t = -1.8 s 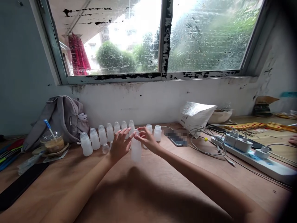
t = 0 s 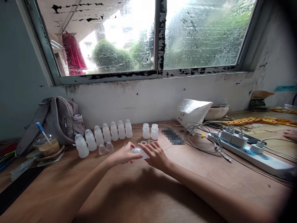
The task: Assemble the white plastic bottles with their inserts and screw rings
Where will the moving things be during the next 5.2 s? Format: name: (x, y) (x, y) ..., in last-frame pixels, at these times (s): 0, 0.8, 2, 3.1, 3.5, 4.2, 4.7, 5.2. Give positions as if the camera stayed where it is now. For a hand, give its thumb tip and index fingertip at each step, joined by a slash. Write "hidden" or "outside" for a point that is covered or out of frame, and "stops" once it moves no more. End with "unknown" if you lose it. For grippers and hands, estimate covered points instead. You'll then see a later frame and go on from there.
white plastic bottle body: (144, 154) (152, 145) (153, 169) (147, 154) (148, 153) (143, 151) (133, 147) (137, 130)
clear dome bottle cap: (134, 152) (119, 143) (113, 145) stops
white screw ring: (139, 152) (147, 142) (142, 161) (139, 151) (132, 152) (128, 158) stops
clear silicone nipple insert: hidden hidden hidden (136, 151) (132, 147) (127, 153) stops
left hand: (142, 156)/(136, 149) (118, 145)/(119, 139) (139, 156)/(141, 154) (134, 150)/(134, 150) (129, 142)/(124, 156) (132, 151)/(128, 148) (134, 148)/(135, 142) (129, 161)/(130, 153)
right hand: (147, 156)/(139, 144) (149, 150)/(150, 140) (143, 166)/(141, 165) (147, 161)/(143, 149) (144, 153)/(144, 146) (144, 144)/(147, 145) (138, 137)/(140, 138) (137, 125)/(137, 126)

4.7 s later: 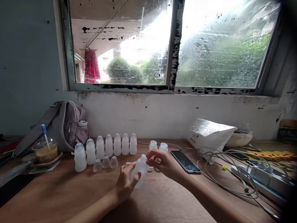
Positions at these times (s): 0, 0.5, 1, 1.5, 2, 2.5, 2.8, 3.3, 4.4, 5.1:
white plastic bottle body: (139, 172) (143, 148) stops
white screw ring: (130, 183) (129, 183) (130, 174) (133, 180) (133, 180) (134, 181) (135, 180) (135, 180) (170, 169) (167, 168)
clear silicone nipple insert: (130, 178) (129, 179) (130, 173) (132, 177) (132, 178) (133, 180) (134, 179) (134, 178) (127, 164) (127, 166)
left hand: (140, 172)/(141, 164) (131, 190)/(133, 176) (132, 181)/(133, 171) (134, 183)/(134, 175) (134, 185)/(134, 178) (137, 185)/(136, 179) (138, 186)/(138, 177) (139, 187)/(138, 175) (137, 179)/(138, 173) (135, 179)/(137, 174)
right hand: (146, 160)/(148, 160) (144, 141)/(144, 142) (136, 154)/(138, 155) (136, 176)/(134, 176) (138, 179)/(135, 178) (145, 167)/(140, 163) (144, 167)/(141, 166) (143, 166)/(140, 159) (170, 170)/(167, 165) (169, 173)/(161, 166)

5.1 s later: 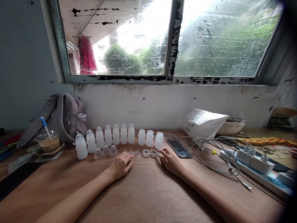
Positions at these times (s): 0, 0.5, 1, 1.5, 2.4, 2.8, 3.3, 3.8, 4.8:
white plastic bottle body: (131, 137) (132, 137) (143, 144) (146, 182) (142, 180) (144, 178) (154, 165) (154, 165) (144, 184)
clear dome bottle cap: (131, 126) (132, 126) (131, 138) (124, 182) (121, 184) (123, 182) (101, 158) (96, 156) (96, 159)
white screw ring: (131, 130) (132, 131) (135, 140) (130, 181) (129, 181) (131, 179) (142, 161) (142, 161) (128, 180)
left hand: (132, 163)/(134, 159) (133, 129)/(131, 123) (136, 142)/(135, 135) (133, 189)/(131, 175) (129, 170)/(129, 182) (131, 175)/(129, 177) (107, 157)/(101, 155) (101, 155)/(96, 147) (123, 182)/(125, 177)
right hand: (163, 157)/(156, 152) (164, 158)/(158, 152) (157, 163)/(156, 151) (147, 189)/(142, 172) (150, 184)/(142, 174) (151, 184)/(144, 172) (155, 171)/(152, 158) (154, 172)/(152, 158) (144, 191)/(144, 182)

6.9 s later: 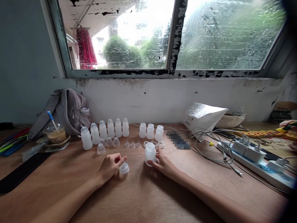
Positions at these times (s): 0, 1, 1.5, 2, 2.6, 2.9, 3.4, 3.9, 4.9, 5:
white plastic bottle body: (150, 155) (133, 129) stops
white plastic bottle body: (125, 130) (125, 130) (125, 130) (125, 130) (125, 130) (125, 130) (125, 130) (126, 131) (143, 160) (144, 160)
clear dome bottle cap: (125, 121) (125, 121) (125, 121) (125, 121) (125, 121) (125, 121) (125, 121) (125, 120) (126, 163) (126, 162)
white screw ring: (124, 168) (123, 168) (123, 156) (125, 162) (149, 151) stops
white screw ring: (125, 124) (125, 124) (125, 124) (125, 124) (125, 124) (125, 124) (125, 124) (126, 124) (132, 161) (132, 161)
clear silicone nipple insert: (123, 164) (121, 164) (120, 154) (122, 162) (125, 149) (126, 149) stops
left hand: (126, 157)/(119, 166) (127, 166)/(123, 165) (121, 154)/(123, 151) (123, 157)/(125, 159) (127, 151)/(126, 145) (128, 150)/(127, 147) (128, 144)/(128, 142) (129, 124)/(129, 120) (130, 168)/(131, 158) (129, 165)/(130, 159)
right hand: (149, 161)/(152, 154) (131, 128)/(132, 122) (127, 138)/(128, 137) (126, 166)/(126, 157) (148, 153)/(149, 150) (150, 154)/(149, 150) (149, 152)/(151, 149) (150, 149)/(151, 146) (148, 154)/(147, 156) (147, 155)/(147, 156)

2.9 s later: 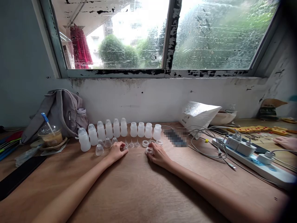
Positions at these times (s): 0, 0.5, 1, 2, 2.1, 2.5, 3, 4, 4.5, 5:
white plastic bottle body: (124, 130) (124, 130) (124, 131) (143, 159) (144, 160) (144, 158) (142, 172) (148, 157) (148, 156) (142, 165)
clear dome bottle cap: (123, 121) (123, 121) (123, 120) (125, 163) (126, 162) (125, 161) (120, 169) (108, 148) stops
white screw ring: (123, 124) (123, 124) (124, 124) (131, 161) (132, 161) (130, 161) (127, 170) (135, 153) (134, 155) (128, 166)
left hand: (127, 150)/(126, 147) (127, 144)/(126, 142) (127, 124)/(127, 120) (129, 167)/(131, 158) (129, 165)/(130, 159) (127, 154)/(126, 164) (125, 156)/(121, 175) (109, 149)/(109, 145) (110, 148)/(110, 141) (135, 175)/(133, 160)
right hand: (149, 153)/(148, 149) (148, 151)/(149, 148) (149, 148)/(150, 145) (147, 153)/(146, 155) (147, 154)/(146, 155) (147, 156)/(146, 153) (147, 180)/(144, 175) (151, 164)/(148, 158) (149, 160)/(150, 151) (143, 161)/(143, 162)

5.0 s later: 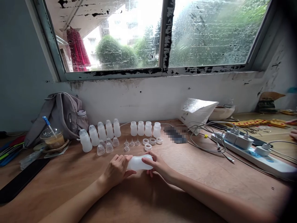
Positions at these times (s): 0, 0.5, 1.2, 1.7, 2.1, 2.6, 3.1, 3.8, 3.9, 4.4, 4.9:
white plastic bottle body: (142, 162) (140, 166) (145, 157) (147, 150) (147, 150) (149, 148) (128, 130) stops
white screw ring: (129, 164) (127, 166) (130, 156) (124, 162) (126, 162) (126, 162) (126, 162) (126, 162) (126, 162) (127, 161) (146, 161)
clear silicone nipple insert: hidden hidden (125, 155) (124, 158) (125, 159) (125, 159) (125, 159) (125, 159) (125, 159) (126, 159) (143, 160)
left hand: (136, 172)/(134, 158) (124, 155)/(129, 161) (123, 154)/(123, 158) (123, 153)/(121, 162) (134, 143)/(134, 145) (142, 141)/(139, 143) (126, 126)/(125, 126) (129, 125)/(127, 124) (129, 125)/(127, 122) (130, 163)/(129, 160) (144, 160)/(144, 159)
right hand: (143, 158)/(143, 159) (143, 174)/(141, 164) (147, 164)/(146, 155) (152, 145)/(149, 149) (151, 148)/(149, 150) (153, 147)/(149, 149) (155, 144)/(153, 145) (154, 146)/(152, 146) (154, 146)/(152, 146) (151, 150)/(149, 149) (152, 170)/(142, 155)

